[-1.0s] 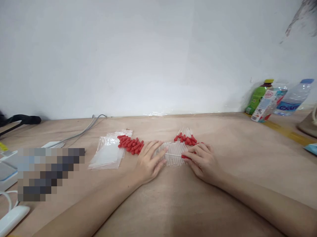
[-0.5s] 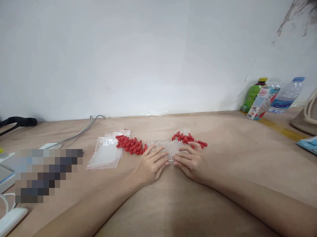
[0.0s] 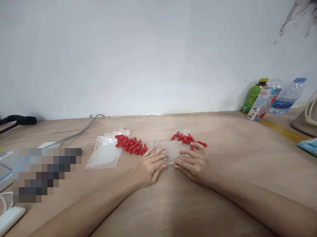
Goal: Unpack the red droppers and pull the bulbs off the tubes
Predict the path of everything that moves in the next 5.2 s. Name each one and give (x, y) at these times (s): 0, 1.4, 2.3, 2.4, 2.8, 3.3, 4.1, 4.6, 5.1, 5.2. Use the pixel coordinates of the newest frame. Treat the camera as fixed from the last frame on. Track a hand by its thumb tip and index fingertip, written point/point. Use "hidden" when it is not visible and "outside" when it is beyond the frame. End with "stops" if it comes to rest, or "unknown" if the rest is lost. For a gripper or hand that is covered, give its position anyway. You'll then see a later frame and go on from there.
red rubber bulb: hidden hidden (191, 137) (191, 137) (193, 155) (190, 161) (183, 171) (195, 147) (202, 132) (200, 134)
clear dropper tube: hidden hidden hidden (187, 129) (182, 151) (172, 165) (173, 169) (155, 144) (157, 146) (158, 147)
left hand: (165, 165)/(170, 164) (161, 161)/(163, 152) (160, 164)/(163, 151) (160, 164)/(163, 150) (159, 158)/(162, 143) (169, 167)/(172, 165) (170, 170)/(172, 169) (150, 149)/(154, 145) (152, 149)/(158, 147) (153, 151)/(160, 147)
right hand: (178, 163)/(176, 162) (200, 139)/(199, 141) (189, 133)/(194, 137) (190, 131)/(194, 136) (190, 154)/(188, 151) (179, 167)/(176, 165) (183, 171)/(181, 167) (197, 148)/(192, 144) (202, 133)/(203, 132) (200, 134)/(201, 135)

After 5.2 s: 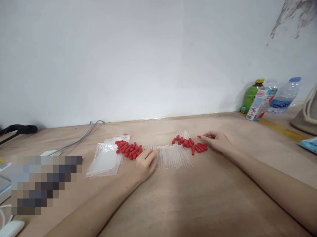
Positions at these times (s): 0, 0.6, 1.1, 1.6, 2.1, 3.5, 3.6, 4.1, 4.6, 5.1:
red rubber bulb: hidden hidden (187, 144) (188, 151) (183, 165) (187, 169) (194, 154) (203, 133) (199, 138) (199, 140)
clear dropper tube: hidden hidden hidden (180, 144) (172, 165) (174, 167) (162, 154) (157, 149) hidden hidden
left hand: (154, 156)/(161, 152) (162, 167)/(163, 151) (157, 162)/(159, 149) (159, 161)/(163, 149) (167, 167)/(170, 164) (164, 166)/(168, 164) (157, 158)/(162, 155) (152, 152)/(158, 149) (163, 165)/(163, 151) (164, 171)/(165, 154)
right hand: (201, 137)/(202, 138) (199, 137)/(199, 139) (184, 139)/(190, 147) (190, 152)/(193, 155) (184, 169)/(184, 164) (190, 166)/(187, 163) (195, 155)/(193, 153) (202, 131)/(206, 133) (201, 136)/(201, 137) (197, 133)/(197, 137)

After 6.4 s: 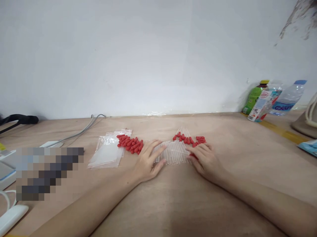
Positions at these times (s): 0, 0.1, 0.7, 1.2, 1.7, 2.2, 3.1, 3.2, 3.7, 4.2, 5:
red rubber bulb: (192, 154) (187, 160) hidden hidden (196, 154) (204, 132) (200, 138) (200, 138) hidden hidden hidden
clear dropper tube: (181, 152) (177, 159) (175, 167) (175, 169) (154, 144) (152, 147) hidden hidden hidden hidden hidden
red rubber bulb: hidden hidden hidden hidden hidden hidden hidden hidden (174, 138) (173, 132) (188, 119)
clear dropper tube: hidden hidden hidden hidden hidden hidden hidden hidden hidden (184, 128) (193, 124)
left hand: (164, 160)/(167, 147) (168, 165)/(173, 154) (172, 168)/(175, 167) (171, 171)/(175, 171) (147, 149)/(151, 144) (148, 150)/(153, 147) (155, 162)/(158, 149) (155, 161)/(158, 149) (154, 157)/(158, 149) stops
right hand: (188, 154)/(186, 151) (187, 161)/(184, 158) (181, 167)/(179, 166) (182, 170)/(181, 169) (197, 154)/(193, 150) (205, 134)/(204, 132) (202, 133)/(201, 135) (201, 133)/(201, 135) (191, 135)/(193, 138) (191, 127)/(193, 131) (191, 122)/(193, 120)

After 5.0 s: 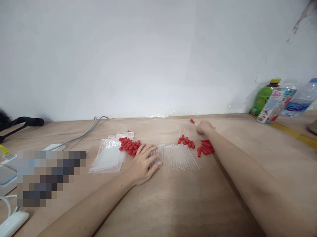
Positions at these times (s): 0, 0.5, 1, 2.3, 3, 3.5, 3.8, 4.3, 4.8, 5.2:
red rubber bulb: (192, 121) (159, 134) (182, 162) (199, 153) (211, 135) (205, 141) (205, 141) hidden hidden hidden
clear dropper tube: (197, 126) (170, 145) (170, 161) (161, 148) (157, 152) hidden hidden hidden hidden hidden
red rubber bulb: hidden hidden hidden hidden hidden hidden hidden hidden (189, 143) (193, 166)
clear dropper tube: hidden hidden hidden hidden hidden hidden hidden hidden (190, 133) (197, 146)
left hand: (159, 163)/(162, 156) (165, 154)/(169, 149) (168, 163)/(171, 160) (154, 155)/(157, 152) (155, 155)/(159, 153) (161, 166)/(162, 153) (160, 165)/(160, 154) (156, 158)/(160, 151) (156, 158)/(161, 151) (163, 161)/(167, 154)
right hand: (195, 124)/(198, 122) (175, 146)/(175, 133) (184, 173)/(184, 152) (201, 151)/(196, 144) (214, 138)/(211, 134) (209, 140)/(209, 139) (211, 137)/(211, 138) (190, 133)/(193, 136) (184, 121)/(185, 119) (196, 143)/(198, 137)

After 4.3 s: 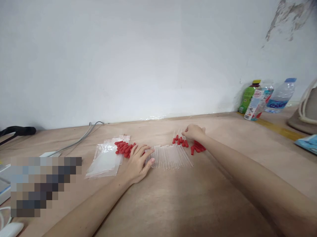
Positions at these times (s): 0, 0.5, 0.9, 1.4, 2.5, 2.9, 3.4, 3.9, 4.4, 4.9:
red rubber bulb: hidden (184, 143) (187, 165) (169, 167) (171, 181) (148, 147) (131, 138) (127, 140) hidden hidden
clear dropper tube: hidden (184, 134) (189, 145) (181, 167) (180, 181) (192, 145) (171, 146) (154, 154) hidden hidden
left hand: (152, 159)/(156, 152) (152, 159)/(156, 152) (159, 161)/(162, 154) (170, 169)/(172, 165) (172, 182)/(172, 183) (147, 151)/(152, 147) (132, 140)/(130, 133) (130, 141)/(126, 139) (136, 144)/(131, 145) (144, 151)/(141, 154)
right hand: (184, 133)/(187, 136) (178, 122)/(179, 120) (188, 142)/(190, 136) (186, 169)/(185, 168) (190, 182)/(183, 179) (199, 152)/(196, 150) (175, 150)/(171, 149) (153, 155)/(155, 156) (164, 149)/(167, 146) (190, 131)/(192, 136)

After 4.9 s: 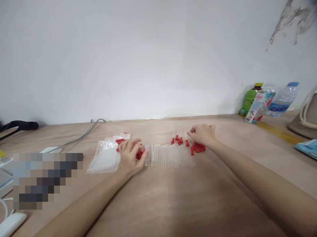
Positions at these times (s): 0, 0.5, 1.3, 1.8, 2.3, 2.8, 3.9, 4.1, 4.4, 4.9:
red rubber bulb: (187, 143) hidden hidden hidden (200, 145) (207, 136) hidden hidden hidden hidden
clear dropper tube: (186, 134) (183, 146) (174, 177) (175, 179) (149, 143) (152, 149) hidden hidden hidden hidden
clear dropper with red bulb: hidden hidden (183, 138) (183, 138) (183, 138) (183, 138) (183, 138) (183, 138) (183, 134) (177, 168)
left hand: (145, 150)/(141, 152) (147, 155)/(147, 153) (169, 179)/(173, 178) (168, 181)/(173, 182) (143, 148)/(148, 144) (147, 153)/(153, 147) (155, 162)/(158, 152) (153, 159)/(157, 150) (153, 159)/(156, 150) (162, 169)/(169, 163)

